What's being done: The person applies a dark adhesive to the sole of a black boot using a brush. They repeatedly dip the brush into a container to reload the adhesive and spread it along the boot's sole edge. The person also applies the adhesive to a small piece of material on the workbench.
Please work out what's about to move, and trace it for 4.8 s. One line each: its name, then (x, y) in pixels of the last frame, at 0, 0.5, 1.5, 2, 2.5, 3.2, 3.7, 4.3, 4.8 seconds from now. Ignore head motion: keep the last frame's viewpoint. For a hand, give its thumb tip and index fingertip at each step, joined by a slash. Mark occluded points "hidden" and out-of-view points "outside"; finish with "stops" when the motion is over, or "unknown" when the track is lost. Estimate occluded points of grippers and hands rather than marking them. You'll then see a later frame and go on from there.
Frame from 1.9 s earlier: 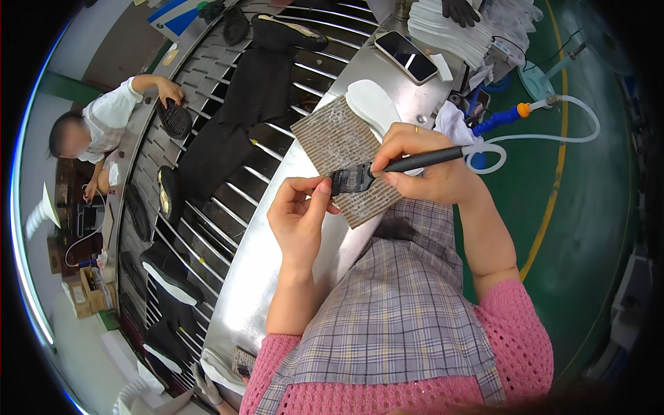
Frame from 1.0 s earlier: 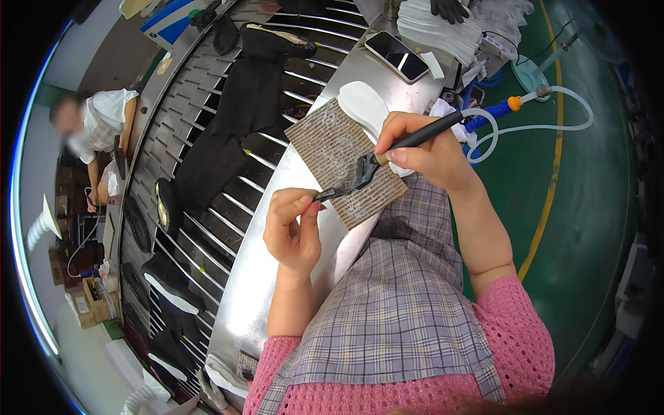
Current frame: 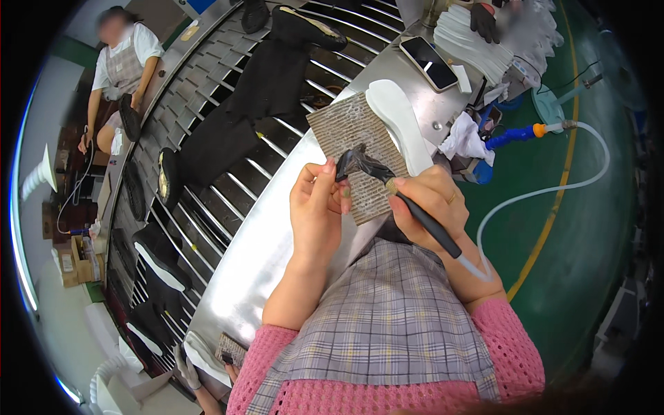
black-handled glue brush with hose: (409, 203) (431, 160) (445, 156) (446, 145) (449, 162) (465, 139) (460, 132) (476, 116) (465, 134)
small black bristle brush head: (345, 164) (350, 157) (353, 158) (354, 163) (354, 154) (365, 155) (371, 151) (376, 137) (387, 128)
left hand: (325, 162)/(330, 173) (331, 160)/(340, 170) (341, 164)/(349, 165) (346, 162)/(353, 164) (346, 158)/(357, 152) (356, 158)/(369, 152) (363, 155)/(375, 150) (359, 143)/(371, 143) (375, 138)/(385, 129)
right hand: (390, 196)/(399, 186) (413, 160)/(419, 144) (423, 158)/(421, 142) (424, 149)/(422, 136) (428, 163)/(428, 147) (444, 146)/(442, 128) (444, 146)/(440, 129) (454, 114)/(452, 111) (465, 120)/(450, 122)

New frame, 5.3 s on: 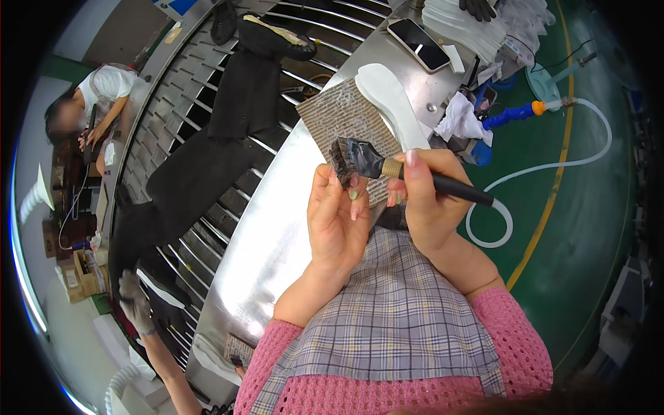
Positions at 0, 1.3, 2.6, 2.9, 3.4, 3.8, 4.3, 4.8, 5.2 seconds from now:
black-handled glue brush with hose: (417, 176) (424, 185) (399, 159) (384, 190) (382, 219) (377, 240) (375, 243) (381, 243) (384, 241)
small black bristle brush head: (341, 164) (359, 152) (356, 129) (349, 139) (344, 151) (338, 166) (336, 168) (341, 167) (351, 158)
left hand: (329, 174)/(334, 169) (348, 160)/(353, 158) (359, 140)/(365, 146) (351, 152)/(356, 162) (346, 161)/(351, 157) (339, 175)/(346, 164) (333, 180)/(347, 166) (341, 176)/(351, 165) (350, 167)/(358, 160)
right hand: (409, 163)/(402, 162) (402, 167)/(412, 156) (378, 140)/(385, 137) (363, 168)/(369, 163) (361, 194)/(363, 184) (365, 216)/(360, 208) (364, 219)/(359, 215) (370, 218)/(366, 214) unknown

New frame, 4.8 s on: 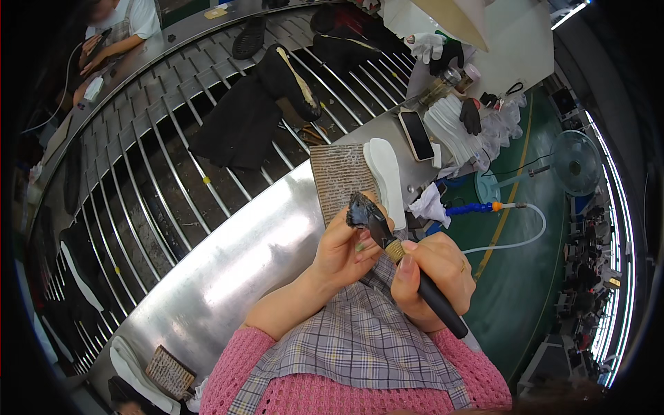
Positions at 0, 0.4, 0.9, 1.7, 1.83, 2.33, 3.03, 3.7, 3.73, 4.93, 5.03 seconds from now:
black-handled glue brush with hose: (412, 272) (414, 270) (417, 268) (458, 187) (454, 181) (453, 179) (452, 177) (453, 185) (455, 182) (454, 220) (455, 210)
small black bristle brush head: (357, 212) (362, 208) (363, 207) (374, 185) (376, 189) (377, 191) (380, 191) (383, 191) (383, 190) (395, 183) (397, 184)
left hand: (358, 219)/(363, 214) (360, 215)/(366, 212) (362, 214)/(369, 211) (355, 189)/(366, 191) (356, 191)/(367, 195) (359, 195)/(366, 200) unknown

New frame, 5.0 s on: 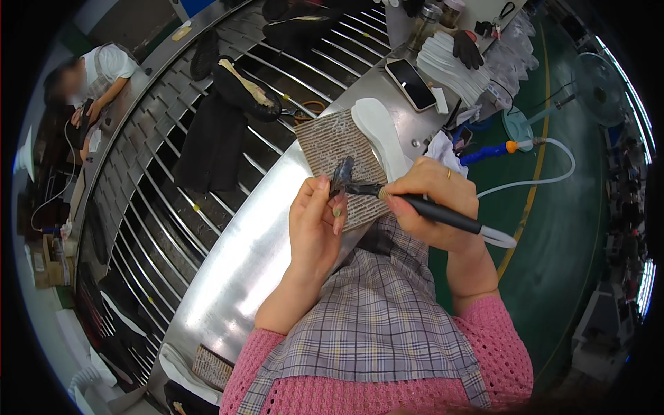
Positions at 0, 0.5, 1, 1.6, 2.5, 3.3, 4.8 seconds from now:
black-handled glue brush with hose: (411, 201) (414, 207) (430, 187) (438, 155) (425, 174) (421, 149) (422, 130)
small black bristle brush head: (340, 176) (340, 172) (343, 167) (332, 157) (343, 123) (367, 102) (367, 102)
left hand: (319, 179)/(325, 187) (317, 172)/(324, 181) (321, 170)/(317, 178) (312, 165)/(305, 165) (345, 112)/(342, 106) (477, 243)/(486, 229) (452, 341)/(477, 339)
right hand: (391, 199)/(396, 189) (395, 203)/(400, 195) (410, 190)/(411, 176) (424, 156)/(422, 144) (417, 167)/(412, 170) (423, 143)/(417, 144) (427, 120)/(419, 123)

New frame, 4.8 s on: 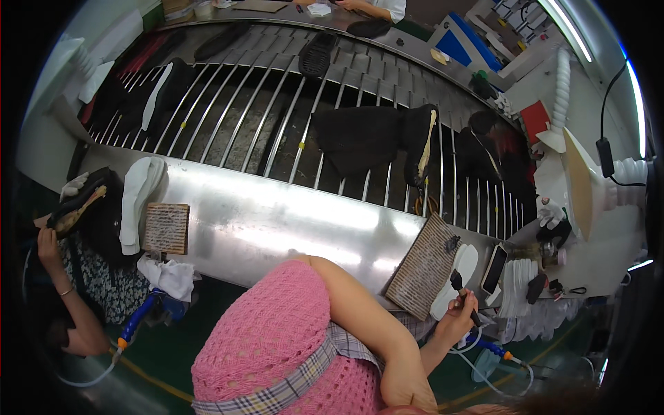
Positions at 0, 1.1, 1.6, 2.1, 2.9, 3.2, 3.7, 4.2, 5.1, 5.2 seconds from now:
black-handled glue brush with hose: (464, 297) (468, 295) (466, 291) (471, 288) (460, 303) (436, 304) (446, 301) (428, 327) (462, 285) (464, 286)
tall black boot: (380, 139) (380, 139) (380, 127) (353, 143) (366, 229) (369, 228) (378, 231) (376, 231) (383, 235) (384, 235)
left hand: outside (415, 205)/(432, 182) (414, 156)/(437, 152) (423, 132)/(379, 116) (395, 245)/(400, 229) (395, 269)/(396, 244) (401, 279)/(404, 250) (399, 274)/(403, 252) (402, 272)/(410, 258) (403, 271)/(411, 259)
right hand: (473, 296)/(467, 292) (474, 292)/(470, 289) (471, 288)/(464, 285) (473, 283)/(470, 278) (454, 297)/(453, 295) (418, 294)/(438, 290) (435, 293)/(438, 291) (414, 317)/(429, 307) (454, 279)/(453, 276) (456, 279)/(452, 278)

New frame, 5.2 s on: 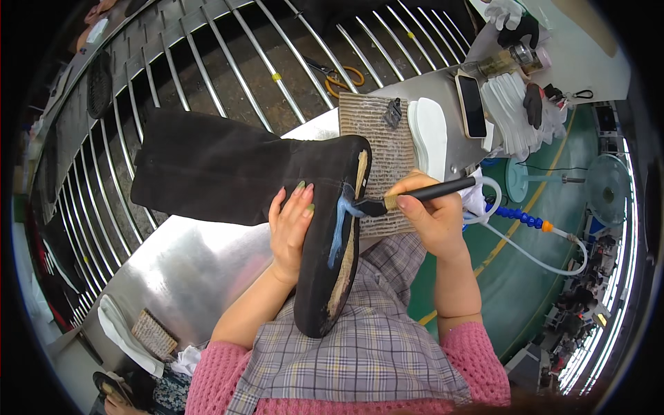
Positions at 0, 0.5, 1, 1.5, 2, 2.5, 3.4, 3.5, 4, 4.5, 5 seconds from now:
black-handled glue brush with hose: (415, 196) (420, 145) (420, 180) (423, 190) (419, 182) (419, 209) (431, 210) (431, 196) (423, 295) (454, 224) (463, 229)
tall black boot: (275, 187) (276, 183) (280, 182) (283, 181) (285, 177) (286, 176) (291, 173) (292, 173) (298, 173) (304, 172) (304, 167)
right hand: (394, 197)/(391, 192) (395, 151)/(398, 146) (392, 186)/(399, 174) (391, 197)/(399, 183) (394, 194)/(399, 188) (385, 217)/(395, 200) (411, 214)/(415, 201) (413, 208)/(413, 198) (394, 289)/(410, 267) (425, 230)/(436, 216) (435, 242)/(438, 227)

